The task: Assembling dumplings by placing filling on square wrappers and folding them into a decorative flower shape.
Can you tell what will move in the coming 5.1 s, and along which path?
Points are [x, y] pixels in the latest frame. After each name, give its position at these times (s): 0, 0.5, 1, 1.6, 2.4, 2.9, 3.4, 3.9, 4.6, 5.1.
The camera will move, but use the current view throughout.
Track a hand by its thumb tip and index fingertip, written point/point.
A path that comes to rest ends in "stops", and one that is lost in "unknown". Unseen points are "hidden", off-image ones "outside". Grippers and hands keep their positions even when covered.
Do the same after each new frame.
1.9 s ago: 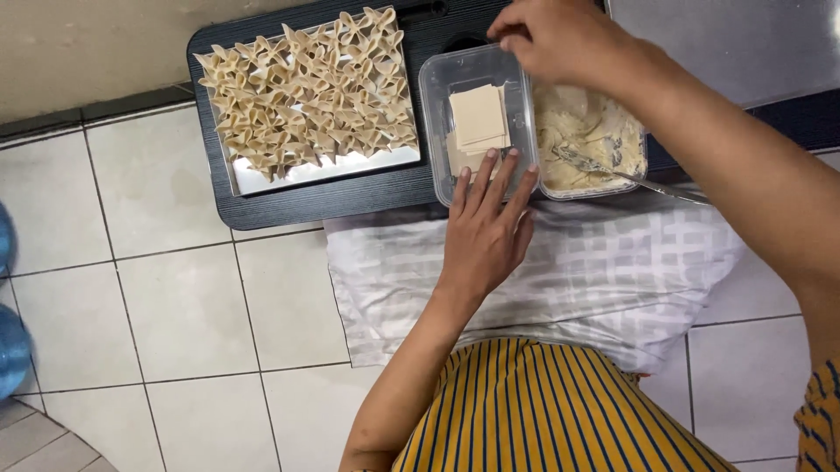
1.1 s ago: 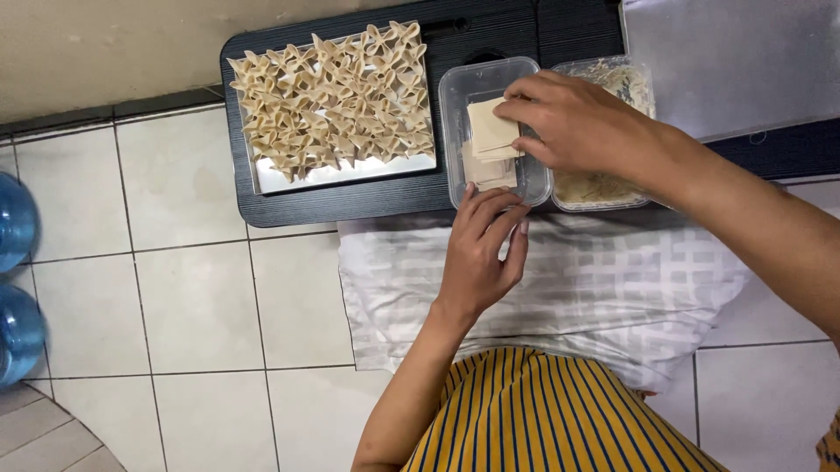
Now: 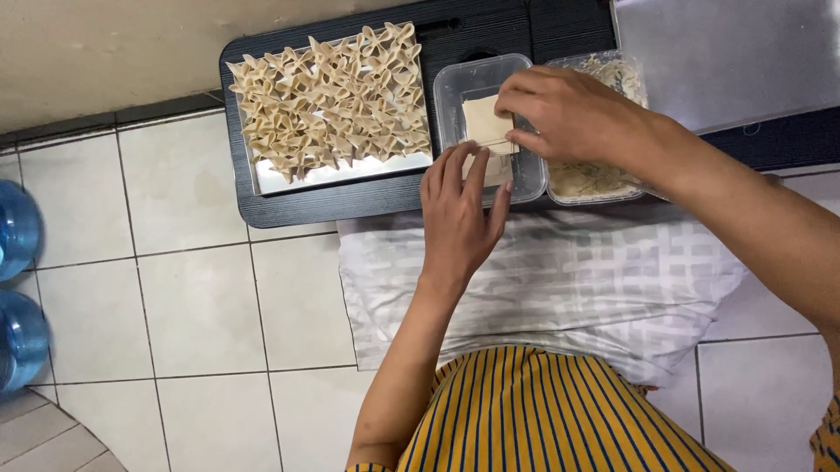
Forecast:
square dumpling wrapper: [488, 119] [487, 122] [486, 124] [487, 124] [498, 113] [505, 181] [513, 182] stops
metal fork: [650, 191] [650, 191] [650, 191] [650, 191] [650, 191] [650, 191] [649, 194] [690, 178] [660, 186] [669, 184]
left hand: [506, 185]/[486, 151] [507, 181]/[484, 149] [504, 175]/[481, 144] [497, 178]/[475, 142] [516, 169]/[499, 123] [513, 178]/[536, 157] [521, 177]/[546, 156] [514, 178]/[542, 161] [520, 179]/[547, 162] [523, 176]/[548, 163]
right hand: [519, 132]/[508, 113] [519, 137]/[507, 115] [515, 141]/[505, 116] [516, 141]/[507, 117] [527, 125]/[528, 119] [664, 237]/[678, 183] [649, 203]/[643, 191] [700, 186]/[681, 177] [681, 190]/[659, 188] [704, 194]/[695, 188]

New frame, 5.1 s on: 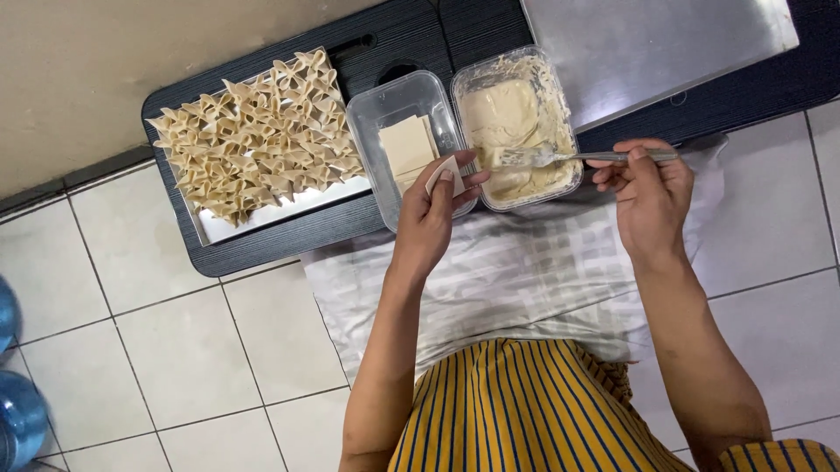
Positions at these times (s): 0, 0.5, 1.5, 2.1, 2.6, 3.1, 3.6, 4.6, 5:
metal fork: [587, 156] [589, 152] [586, 153] [593, 155] [584, 156] [571, 156] [580, 153] [636, 146] [667, 131]
right hand: [633, 155]/[624, 151] [630, 138]/[619, 150] [620, 142]/[605, 144] [623, 149]/[618, 146] [606, 145]/[592, 148] [584, 155]/[578, 153] [604, 140]/[594, 138] [674, 134]/[668, 124] [715, 119]/[703, 112]

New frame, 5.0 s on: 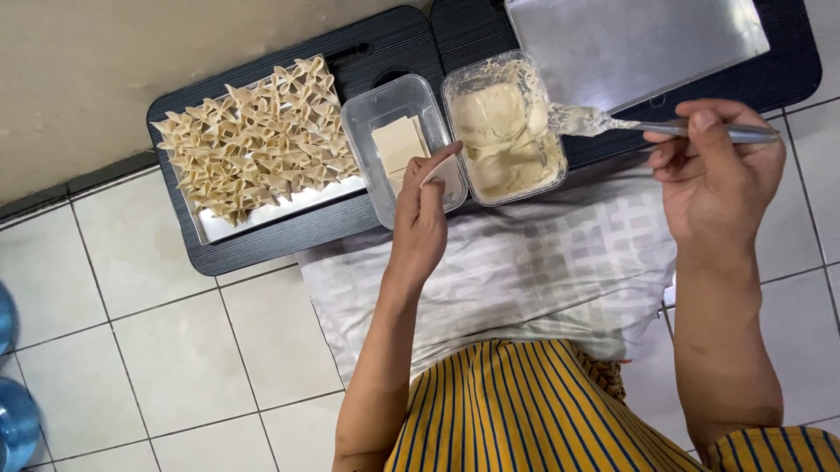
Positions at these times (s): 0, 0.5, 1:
square dumpling wrapper: [444, 176] [470, 186] [471, 191]
metal fork: [654, 127] [585, 166] [560, 183]
left hand: [436, 181]/[464, 151] [455, 187]/[463, 168] [437, 185]/[470, 181]
right hand: [701, 118]/[690, 111] [663, 163]/[623, 160] [629, 189]/[600, 179]

